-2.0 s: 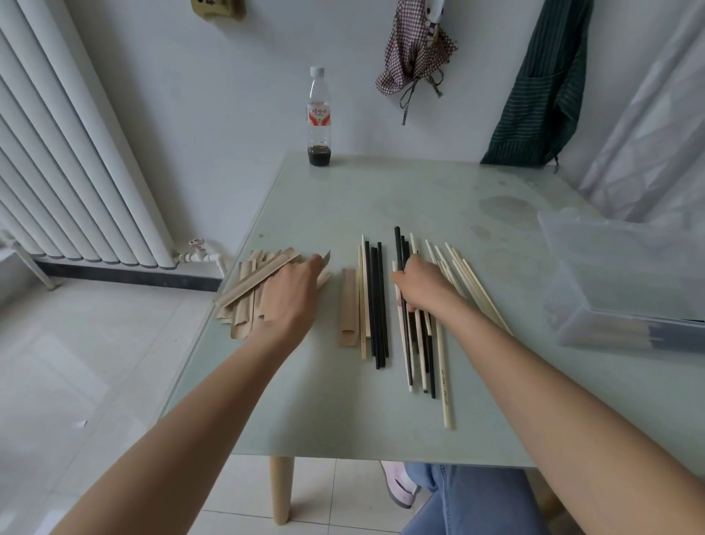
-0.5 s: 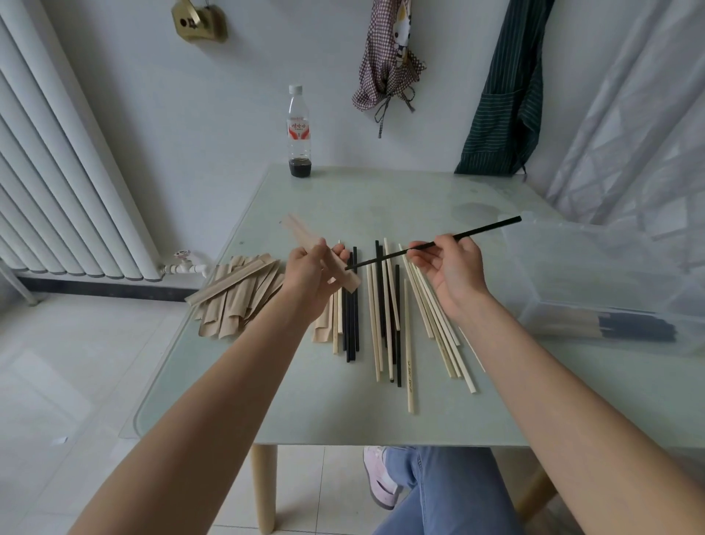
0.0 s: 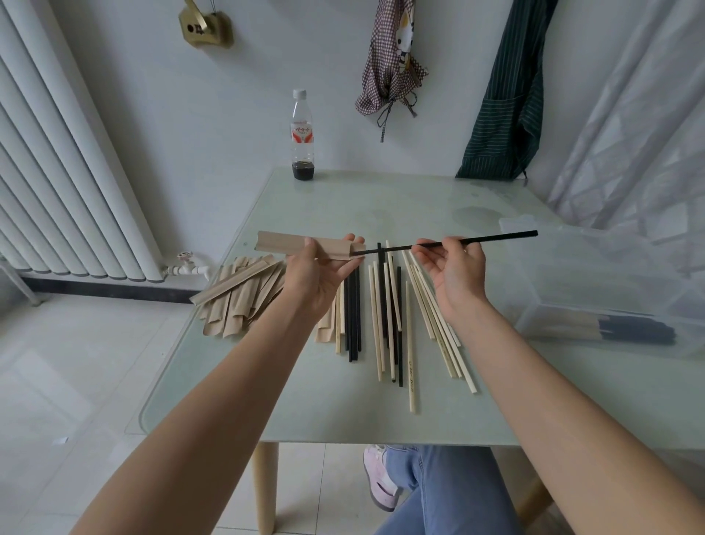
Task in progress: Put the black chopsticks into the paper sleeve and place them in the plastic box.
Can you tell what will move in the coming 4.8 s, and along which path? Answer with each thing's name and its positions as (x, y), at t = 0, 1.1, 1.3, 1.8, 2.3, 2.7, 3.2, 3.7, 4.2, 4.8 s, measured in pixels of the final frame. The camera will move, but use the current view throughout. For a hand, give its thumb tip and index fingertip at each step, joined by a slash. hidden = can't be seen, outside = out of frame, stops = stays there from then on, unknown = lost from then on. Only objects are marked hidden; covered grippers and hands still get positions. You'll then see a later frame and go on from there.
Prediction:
brown paper sleeve: (311, 245) (315, 238) (317, 237) (306, 245) (300, 247) (302, 249) (302, 253) (313, 246) (319, 244) (345, 238)
black chopstick: (444, 244) (397, 249) (388, 250) (348, 251) (342, 254) (346, 254) (346, 254) (357, 249) (361, 247) (397, 241)
black chopstick: (400, 328) (400, 328) (400, 328) (400, 328) (401, 327) (398, 328) (444, 243) (444, 239) (419, 241) (415, 238)
left hand: (309, 237)/(331, 240) (348, 243)/(350, 246) (351, 242)/(352, 245) (340, 249)/(343, 252) (334, 250)/(336, 253) (336, 252)/(339, 255) (340, 254)/(345, 256) (349, 249)/(355, 249) (352, 246)/(357, 248) (382, 241)/(387, 244)
right hand: (443, 240)/(447, 240) (408, 246)/(407, 247) (403, 249)/(399, 251) (388, 268)/(384, 260) (401, 325)/(405, 319) (396, 326)/(401, 329) (421, 241)/(418, 243) (410, 239)/(408, 247) (427, 233)/(424, 243) (481, 231)/(478, 229)

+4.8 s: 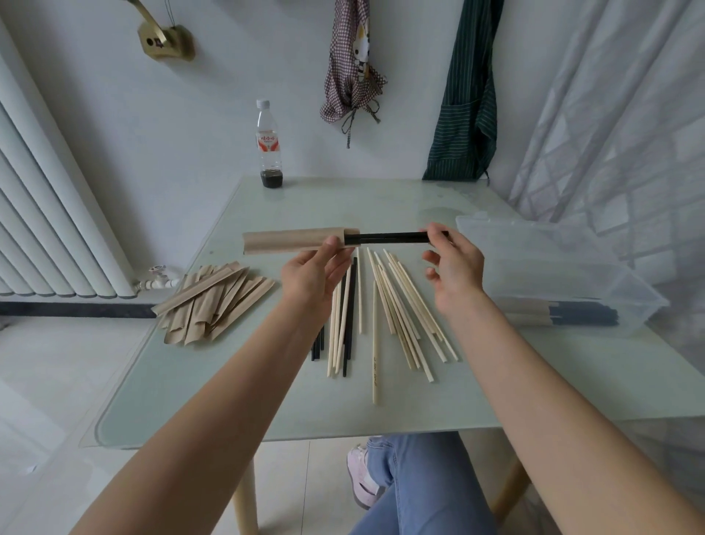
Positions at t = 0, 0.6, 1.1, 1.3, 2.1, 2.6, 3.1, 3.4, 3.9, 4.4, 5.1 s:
brown paper sleeve: (300, 239) (401, 245) (538, 266) (534, 288) hidden hidden hidden hidden hidden hidden hidden
black chopstick: (350, 240) (447, 251) (572, 270) (570, 285) hidden hidden hidden hidden hidden hidden hidden
black chopstick: (363, 236) (461, 250) (589, 266) (584, 281) hidden hidden hidden hidden hidden hidden hidden
brown paper sleeve: (199, 288) (199, 288) (199, 288) (199, 288) (199, 288) (199, 288) (221, 293) (231, 303) stops
black chopstick: hidden hidden hidden hidden hidden hidden hidden hidden (319, 303) (319, 303) (325, 288)
left hand: (336, 241)/(341, 244) (440, 251)/(441, 251) (582, 244)/(568, 274) (579, 272)/(541, 283) (408, 254)/(409, 244) (266, 297)/(216, 261) (250, 291)/(218, 288) (207, 302)/(212, 293) (222, 302)/(223, 296) (227, 304)/(230, 296) (222, 299)/(228, 291)
right hand: (430, 227)/(427, 226) (500, 258)/(506, 220) (609, 276)/(587, 275) (610, 288)/(588, 286) (473, 255)/(455, 256) (319, 291)/(316, 276) (312, 300)/(319, 300) (315, 297)/(321, 299) (332, 293)/(328, 294) (329, 293)/(327, 300) (325, 287)/(339, 284)

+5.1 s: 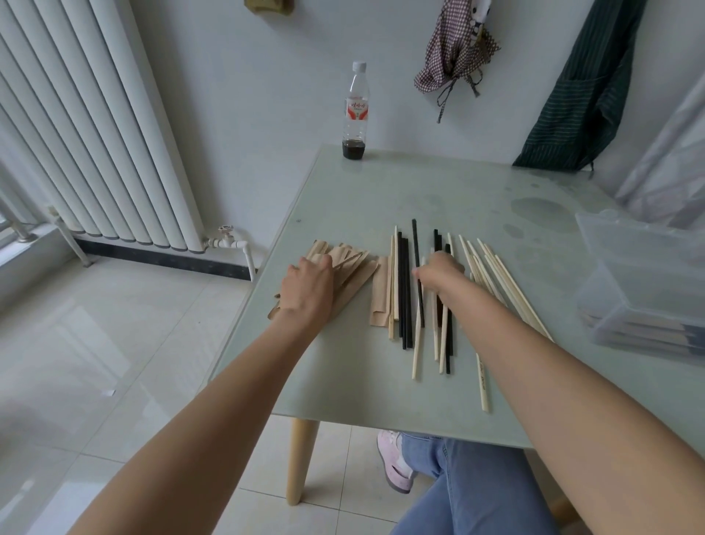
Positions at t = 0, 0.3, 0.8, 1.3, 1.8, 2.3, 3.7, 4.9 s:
brown paper sleeve: (319, 275) (341, 249) (366, 260) (382, 255) (383, 254) (388, 255) (387, 265) (395, 263)
black chopstick: (419, 274) (441, 225) (506, 220) (495, 214) (480, 215) (459, 235) (426, 250) (438, 245)
black chopstick: hidden hidden hidden hidden hidden (454, 309) (442, 307) (485, 293)
left hand: (317, 271)/(321, 263) (326, 255)/(337, 251) (384, 263)/(383, 244) (408, 250)/(402, 253) (397, 251)/(397, 253) (401, 247)/(403, 250) (400, 255)/(403, 263) (417, 251)/(414, 264)
right hand: (418, 272)/(430, 270) (435, 226)/(433, 236) (483, 218)/(483, 224) (464, 216)/(467, 225) (441, 222)/(440, 227) (474, 221)/(475, 220) (438, 304)/(450, 303) (470, 290)/(461, 291)

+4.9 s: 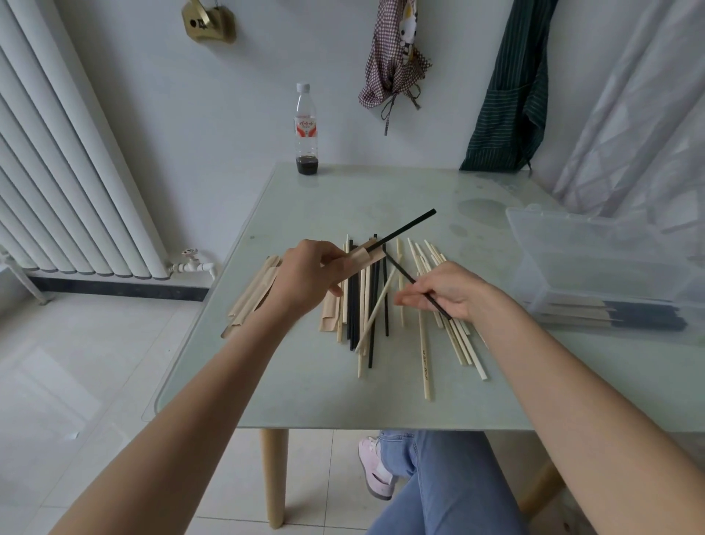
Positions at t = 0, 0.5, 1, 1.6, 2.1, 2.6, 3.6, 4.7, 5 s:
brown paper sleeve: (340, 269) (340, 270) (353, 271) (351, 274) (362, 268) (419, 271) (586, 293) hidden hidden
black chopstick: (368, 248) (366, 250) (387, 251) (383, 257) (393, 248) (456, 256) (626, 294) hidden hidden
black chopstick: (421, 289) (471, 230) (454, 229) (427, 245) (399, 254) (467, 263) (638, 296) hidden hidden
left hand: (351, 255)/(350, 268) (349, 254)/(347, 268) (364, 258)/(366, 266) (361, 263)/(362, 273) (370, 257)/(372, 265) (444, 259)/(430, 277) (604, 289)/(597, 298) (302, 278)/(303, 282) (297, 292)/(296, 303)
right hand: (410, 288)/(403, 290) (428, 232)/(429, 235) (406, 240)/(408, 242) (422, 238)/(412, 243) (407, 238)/(394, 247) (486, 241)/(474, 259) (659, 284)/(672, 285) (351, 283)/(353, 273) (357, 287)/(362, 283)

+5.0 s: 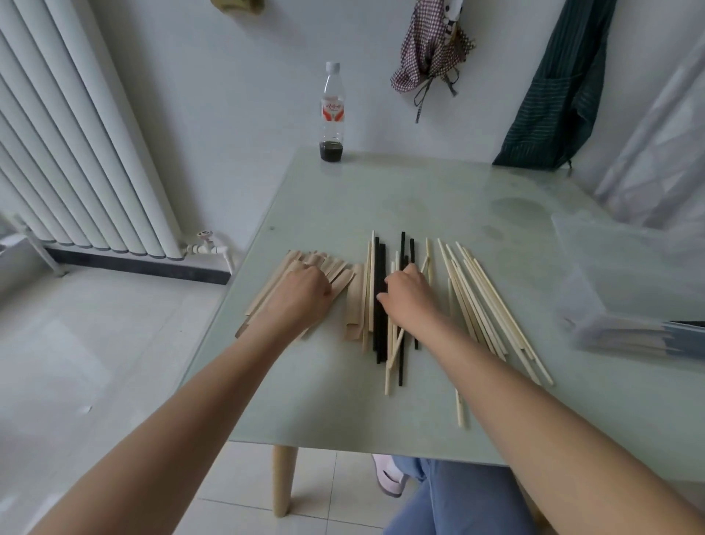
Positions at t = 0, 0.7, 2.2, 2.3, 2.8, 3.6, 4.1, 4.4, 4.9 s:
brown paper sleeve: (327, 300) (320, 302) (337, 260) (334, 259) (346, 263) (370, 271) (359, 271) (354, 271) (342, 275)
black chopstick: (383, 300) (399, 263) (462, 265) (466, 267) (486, 259) (476, 262) (459, 265) (409, 266) (392, 263)
left hand: (320, 293)/(318, 306) (320, 296)/(319, 297) (356, 259)/(347, 252) (350, 258)/(345, 248) (379, 254)/(370, 257) (398, 258)/(392, 274) (388, 258)/(380, 275) (383, 257)/(375, 276) (373, 259)/(374, 265)
right hand: (384, 291)/(388, 287) (395, 260)/(395, 273) (443, 248)/(428, 257) (449, 252)/(434, 257) (463, 248)/(448, 248) (443, 260)/(437, 260) (453, 259)/(447, 259) (451, 261)/(451, 260) (439, 256)/(436, 253)

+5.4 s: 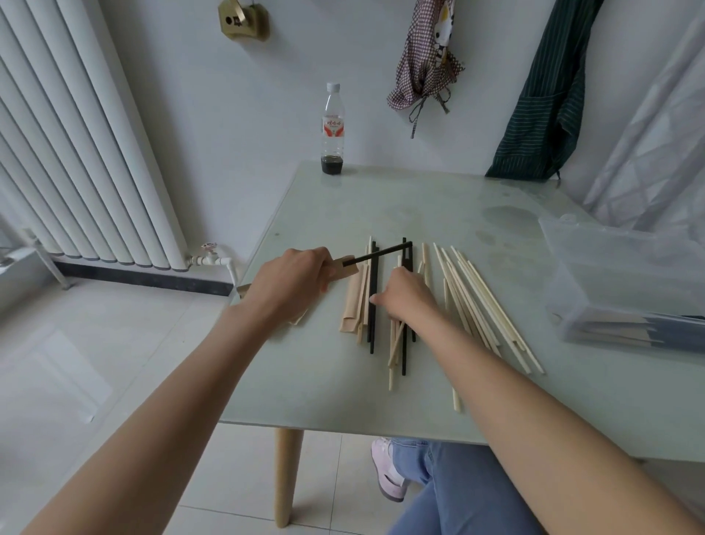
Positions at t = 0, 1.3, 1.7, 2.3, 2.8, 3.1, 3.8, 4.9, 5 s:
brown paper sleeve: (303, 278) (338, 281) (356, 276) (381, 278) (412, 281) (440, 280) (594, 264) hidden hidden
black chopstick: (343, 264) (372, 261) (394, 257) (421, 259) (454, 262) (481, 260) (645, 265) hidden hidden
black chopstick: (373, 300) (467, 230) (466, 230) (464, 246) (487, 255) (486, 266) (650, 270) hidden hidden
left hand: (323, 263)/(325, 275) (366, 265)/(366, 279) (384, 265)/(381, 282) (409, 269)/(407, 285) (443, 270)/(437, 287) (476, 268)/(466, 284) (634, 256)/(627, 274) (505, 223)/(530, 214) (456, 223)/(479, 215)
right hand: (370, 298)/(387, 302) (433, 233)/(429, 243) (427, 237)/(427, 246) (436, 251)/(437, 258) (503, 242)/(501, 250) (504, 253)/(503, 261) (683, 265)/(666, 270) (576, 247)/(554, 249) (523, 245)/(505, 238)

